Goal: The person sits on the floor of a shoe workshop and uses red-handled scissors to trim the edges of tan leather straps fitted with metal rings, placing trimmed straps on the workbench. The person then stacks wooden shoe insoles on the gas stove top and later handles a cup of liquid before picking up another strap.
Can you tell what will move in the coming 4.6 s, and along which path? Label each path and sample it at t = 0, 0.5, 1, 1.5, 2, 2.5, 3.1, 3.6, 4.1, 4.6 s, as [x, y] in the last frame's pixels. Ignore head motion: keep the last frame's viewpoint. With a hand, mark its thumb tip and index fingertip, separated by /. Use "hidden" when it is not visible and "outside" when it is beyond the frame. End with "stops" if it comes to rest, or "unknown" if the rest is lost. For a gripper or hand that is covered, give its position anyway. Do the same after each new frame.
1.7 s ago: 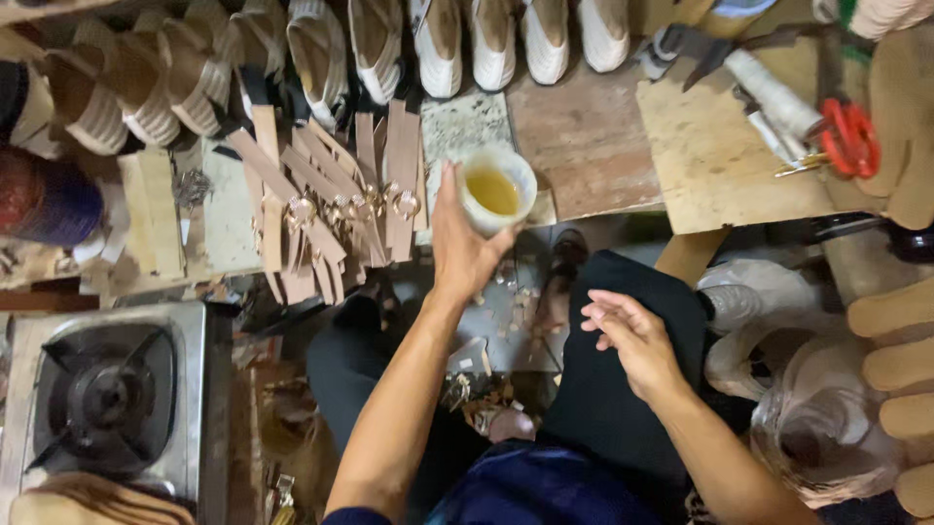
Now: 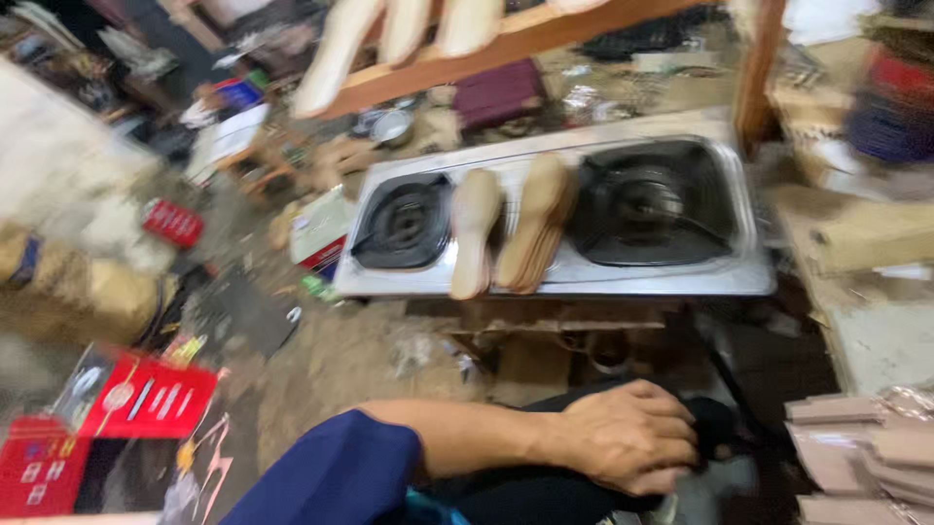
left hand: [676, 484]/[687, 464] [666, 468]/[678, 449] [671, 487]/[673, 462] outside outside outside outside outside outside outside

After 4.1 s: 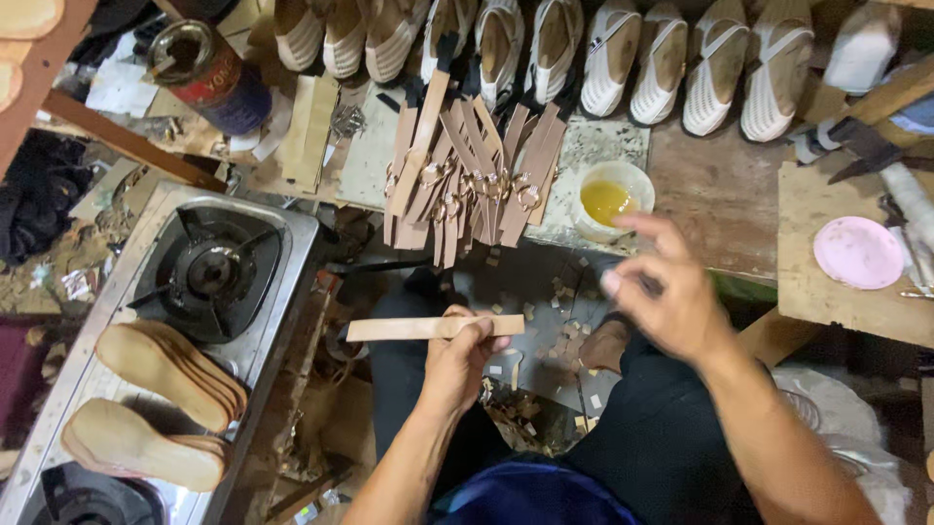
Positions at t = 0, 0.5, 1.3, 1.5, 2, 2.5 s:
tan leather strap with metal ring: [436, 327] [452, 326] [491, 328] [501, 330] [504, 345] [536, 364]
left hand: [484, 324]/[475, 323] [501, 327]/[492, 324] [538, 351]/[532, 330] [472, 305]/[475, 284] [508, 311]/[519, 304] [551, 321]/[565, 300]
right hand: [604, 292]/[611, 283] [555, 347]/[539, 325] [555, 355]/[557, 310] [557, 364]/[563, 321] [570, 355]/[572, 318] [594, 320]/[577, 287]

